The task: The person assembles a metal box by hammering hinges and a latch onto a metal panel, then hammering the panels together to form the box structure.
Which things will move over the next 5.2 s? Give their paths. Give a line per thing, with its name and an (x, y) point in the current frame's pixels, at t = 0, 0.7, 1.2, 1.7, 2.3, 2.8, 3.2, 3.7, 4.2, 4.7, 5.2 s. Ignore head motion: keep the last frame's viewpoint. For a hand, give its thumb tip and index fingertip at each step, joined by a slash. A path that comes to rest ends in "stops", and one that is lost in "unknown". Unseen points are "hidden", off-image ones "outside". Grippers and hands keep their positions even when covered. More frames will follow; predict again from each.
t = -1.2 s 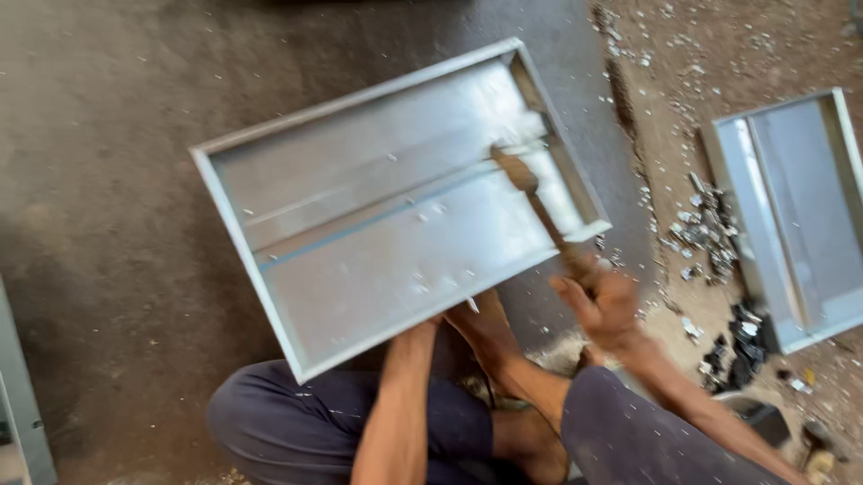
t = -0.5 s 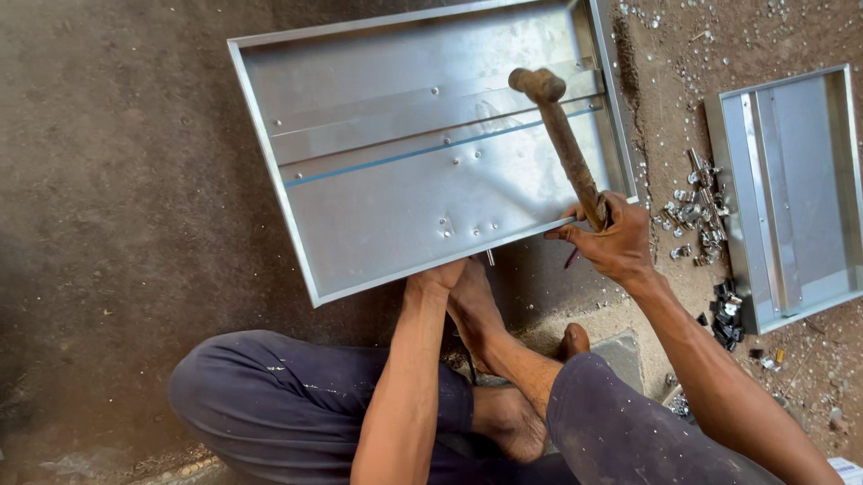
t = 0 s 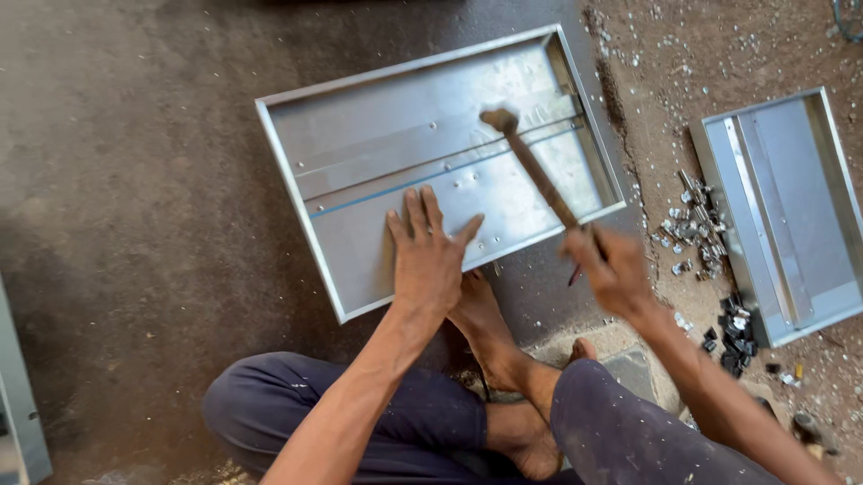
steel tray panel with blue stripe: (442, 172) (452, 173) (463, 168) (510, 139) outside hidden hidden hidden hidden hidden hidden
steel tray panel with plain back: (782, 216) (782, 216) (782, 216) (782, 216) (782, 216) (782, 216) (801, 184) (860, 166) (544, 73) (463, 174) (457, 163)
wooden-handled ball-peen hammer: (537, 178) (610, 296) (519, 260) (539, 261) (580, 292) stops
rectangular metal anvil block: hidden hidden hidden (439, 190) (439, 190) (439, 190) (439, 190) (441, 229) (437, 249) hidden hidden
left hand: (455, 261)/(484, 205) (448, 272)/(491, 219) (449, 271)/(486, 215) (471, 146)/(488, 138) outside outside (466, 128)/(371, 71) (435, 250)/(455, 187) (437, 138)/(435, 131) (370, 260)/(357, 240) (363, 268)/(364, 264)
right hand: (563, 253)/(566, 255) (569, 275)/(561, 271) (565, 332)/(558, 316) (586, 310)/(603, 286) (524, 119)/(521, 93) outside (728, 108)/(737, 105) (442, 253)/(455, 243) (443, 285)/(444, 279) (562, 234)/(548, 239) (585, 251)/(583, 249)

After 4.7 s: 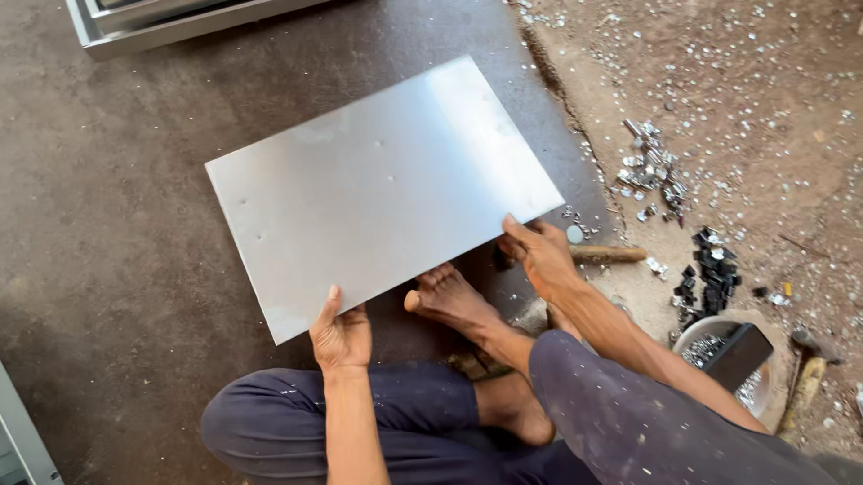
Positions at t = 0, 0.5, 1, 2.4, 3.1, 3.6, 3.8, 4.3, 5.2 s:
steel tray panel with plain back: (384, 195) (380, 184) (618, 142) stops
handful of small metal hinges: hidden hidden hidden (574, 250) (576, 246) (568, 253) (574, 258) (593, 243) (627, 180)
left hand: (336, 291)/(322, 273) (332, 299)/(335, 293) (593, 228)/(590, 237) (599, 247)/(595, 245) (600, 249)/(596, 245) (591, 262)/(585, 238) (590, 268)/(587, 242) (597, 253)/(602, 217) (692, 197)/(687, 188)
right hand: (517, 215)/(507, 221) (547, 224)/(547, 220) (617, 236)/(614, 232) (720, 337)/(717, 331) (693, 315)/(700, 307) (672, 234)/(677, 222) (635, 209)/(650, 186) (790, 295)/(803, 279) (719, 406)/(718, 403)

